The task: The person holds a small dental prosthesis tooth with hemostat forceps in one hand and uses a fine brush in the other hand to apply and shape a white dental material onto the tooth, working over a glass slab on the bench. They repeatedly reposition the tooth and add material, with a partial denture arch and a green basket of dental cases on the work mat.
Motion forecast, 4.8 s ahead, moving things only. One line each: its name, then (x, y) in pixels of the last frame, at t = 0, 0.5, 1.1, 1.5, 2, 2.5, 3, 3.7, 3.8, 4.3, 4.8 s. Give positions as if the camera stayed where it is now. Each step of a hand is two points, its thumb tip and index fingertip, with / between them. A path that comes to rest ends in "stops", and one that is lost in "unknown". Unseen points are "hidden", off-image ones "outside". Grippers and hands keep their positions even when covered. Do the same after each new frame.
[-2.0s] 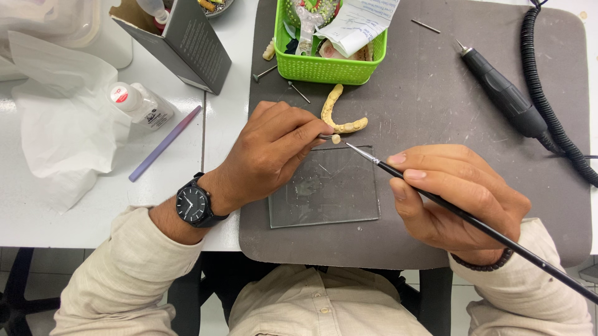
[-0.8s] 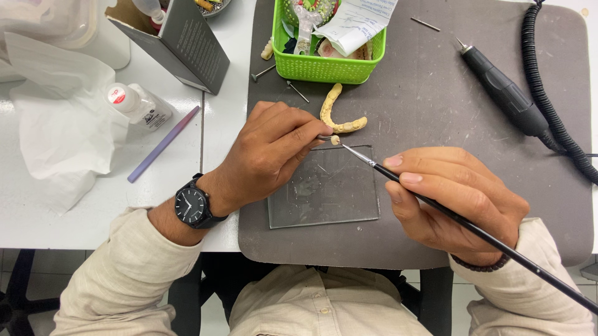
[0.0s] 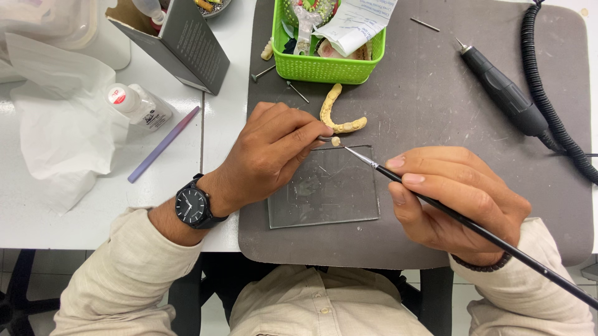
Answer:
fine black-handled brush: (471, 224) (472, 224) (471, 224) (477, 221) (488, 202) (511, 124) (412, 164) (401, 158) (400, 160) (411, 123) (362, 134)
metal hemostat forceps: (324, 138) (325, 138) (325, 138) (325, 137) (320, 138) (288, 120) (284, 115) (320, 152) (320, 152) (327, 174) (339, 192)
small prosthetic tooth: (335, 142) (336, 142) (336, 142) (336, 141) (332, 143) (245, 54) (236, 47) (297, 74) (298, 78) (310, 96) (324, 116)
left hand: (320, 148)/(328, 130) (320, 147)/(328, 130) (320, 147)/(328, 131) (318, 146)/(329, 128) (316, 141)/(327, 120) (278, 103)/(296, 95) (280, 107)/(291, 76) (320, 150)/(336, 142) (319, 152)/(336, 153) (324, 168)/(336, 181) (335, 185)/(345, 196)
right hand: (392, 180)/(416, 170) (394, 178)/(420, 170) (392, 177)/(416, 169) (408, 180)/(439, 174) (464, 190)/(456, 163) (433, 108)/(443, 82) (373, 202)/(353, 199) (386, 195)/(362, 213) (386, 196)/(363, 214) (406, 109)/(412, 96) (364, 117)/(364, 107)

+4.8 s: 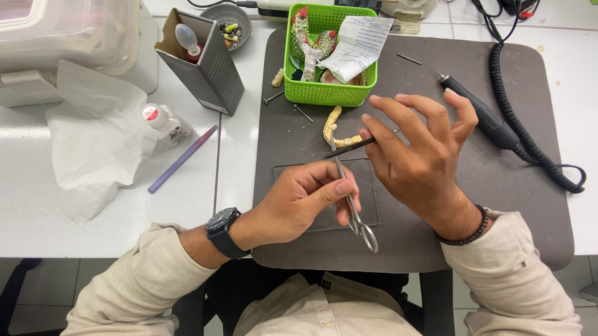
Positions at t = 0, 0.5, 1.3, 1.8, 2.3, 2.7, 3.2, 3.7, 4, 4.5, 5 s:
fine black-handled brush: (364, 143) (488, 155) (466, 184) (462, 181) (464, 181) (438, 196) (451, 199) (452, 201) (450, 201) stops
metal hemostat forceps: (348, 191) (310, 134) (314, 136) (322, 126) (315, 126) (321, 130) (325, 137) stops
small prosthetic tooth: (334, 127) (321, 147) (317, 131) (335, 124) (324, 122) (329, 131) (336, 143) stops
left hand: (344, 184)/(353, 195) (308, 140)/(321, 118) (317, 143)/(330, 119) (323, 136)/(324, 126) (315, 130)/(318, 117) (320, 138)/(324, 122) (319, 144)/(328, 129) stops
right hand: (366, 129)/(366, 120) (441, 127)/(434, 115) (417, 151)/(420, 142) (421, 162)/(423, 149) (421, 160)/(431, 151) (395, 172)/(406, 162) (402, 172)/(410, 166) (402, 171)/(409, 166) (399, 172)/(407, 167) stops

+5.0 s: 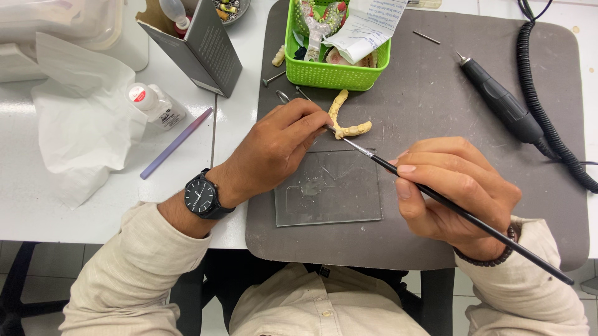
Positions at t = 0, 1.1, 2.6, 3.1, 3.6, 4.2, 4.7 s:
fine black-handled brush: (456, 208) (459, 212) (460, 215) (461, 216) (462, 217) (470, 219) (509, 118)
metal hemostat forceps: (327, 128) (328, 129) (328, 130) (328, 130) (329, 130) (329, 130) (298, 95)
small prosthetic tooth: (338, 135) (339, 137) (338, 139) (339, 140) (339, 140) (340, 140) (311, 82)
left hand: (322, 135)/(330, 118) (322, 136)/(331, 119) (322, 138)/(330, 121) (323, 137)/(331, 121) (322, 137)/(330, 122) (324, 136)/(331, 121) (302, 104)/(305, 83)
right hand: (401, 174)/(412, 166) (400, 174)/(412, 168) (400, 176)/(412, 170) (401, 176)/(412, 169) (400, 178)/(412, 172) (412, 177)/(426, 171) (475, 122)/(511, 90)

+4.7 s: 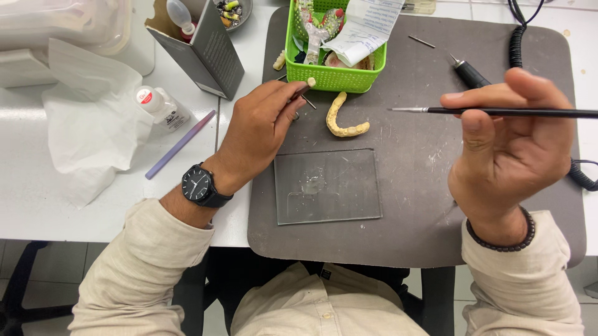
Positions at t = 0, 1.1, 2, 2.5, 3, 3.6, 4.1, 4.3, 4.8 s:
fine black-handled brush: (500, 112) (363, 135) (382, 131) (368, 134) (485, 146) (483, 185) (470, 185) (469, 186) (466, 189)
metal hemostat forceps: (299, 95) (334, 163) (326, 162) (338, 180) (321, 146) (315, 124) (322, 130) (323, 132) (325, 135)
small prosthetic tooth: (311, 82) (348, 101) (330, 98) (325, 117) (311, 96) (321, 120) (330, 129) (332, 131) (335, 136)
left hand: (303, 103)/(306, 84) (337, 161)/(355, 166) (329, 151)/(346, 170) (341, 170)/(353, 185) (326, 147)/(345, 140) (316, 129)/(326, 112) (319, 137)/(328, 123) (319, 138)/(329, 125) (320, 139)/(331, 128)
right hand: (468, 117)/(501, 86) (381, 129)/(376, 115) (399, 118)/(407, 104) (382, 120)/(380, 109) (438, 106)/(448, 95) (444, 173)/(456, 154) (416, 169)/(422, 151) (411, 167)/(418, 151) (406, 167)/(413, 152)

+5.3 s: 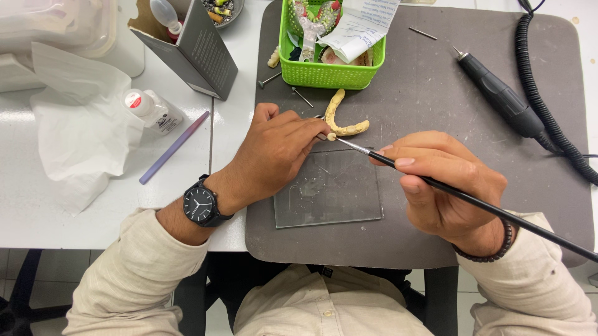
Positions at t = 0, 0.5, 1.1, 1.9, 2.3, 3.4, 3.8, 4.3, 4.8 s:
fine black-handled brush: (469, 198) (468, 199) (467, 203) (468, 208) (467, 207) (464, 206) (465, 208) (484, 149) (406, 132)
metal hemostat forceps: (321, 135) (322, 135) (322, 135) (322, 136) (322, 136) (322, 136) (322, 137) (308, 109) (320, 146)
small prosthetic tooth: (332, 136) (332, 136) (332, 136) (331, 137) (332, 136) (332, 138) (332, 138) (315, 93) (300, 77)
left hand: (317, 142)/(329, 129) (318, 141)/(328, 129) (317, 141)/(328, 128) (318, 142)/(329, 129) (318, 141)/(328, 128) (319, 142)/(328, 129) (319, 142)/(328, 130) (311, 123)/(314, 106) (322, 152)/(335, 151)
right hand: (403, 177)/(409, 157) (405, 177)/(412, 158) (401, 177)/(408, 160) (398, 179)/(407, 161) (406, 184)/(414, 163) (400, 182)/(406, 161) (403, 182)/(412, 163) (450, 151)/(493, 113) (404, 120)/(412, 106)

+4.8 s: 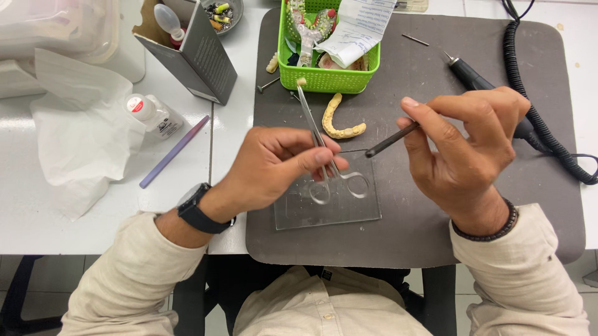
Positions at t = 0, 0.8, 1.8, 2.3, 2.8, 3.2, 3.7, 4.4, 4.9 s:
fine black-handled brush: (402, 133) (369, 143) (387, 150) (411, 148) (406, 168) (406, 168) (405, 167) (407, 172) (409, 173)
metal hemostat forceps: (320, 147) (342, 180) (305, 126) (339, 149) (346, 172) (346, 177) (345, 168) (345, 179) (350, 178)
small prosthetic tooth: (301, 82) (332, 119) (324, 73) (358, 145) (358, 182) (348, 169) (354, 160) (359, 187) (366, 177)
left hand: (323, 154)/(335, 152) (342, 191)/(355, 190) (308, 129)/(326, 126) (333, 163)/(346, 143) (341, 168)/(361, 147) (345, 177)/(356, 155) (346, 180)/(351, 159) (342, 179)/(354, 166) (345, 183)/(349, 168)
right hand: (400, 121)/(407, 108) (375, 123)/(367, 113) (337, 177)/(367, 162) (353, 165)/(393, 161) (353, 178)/(387, 188) (354, 178)/(387, 186) (352, 179)/(387, 185) (353, 183)/(387, 192) (348, 188)/(389, 192)

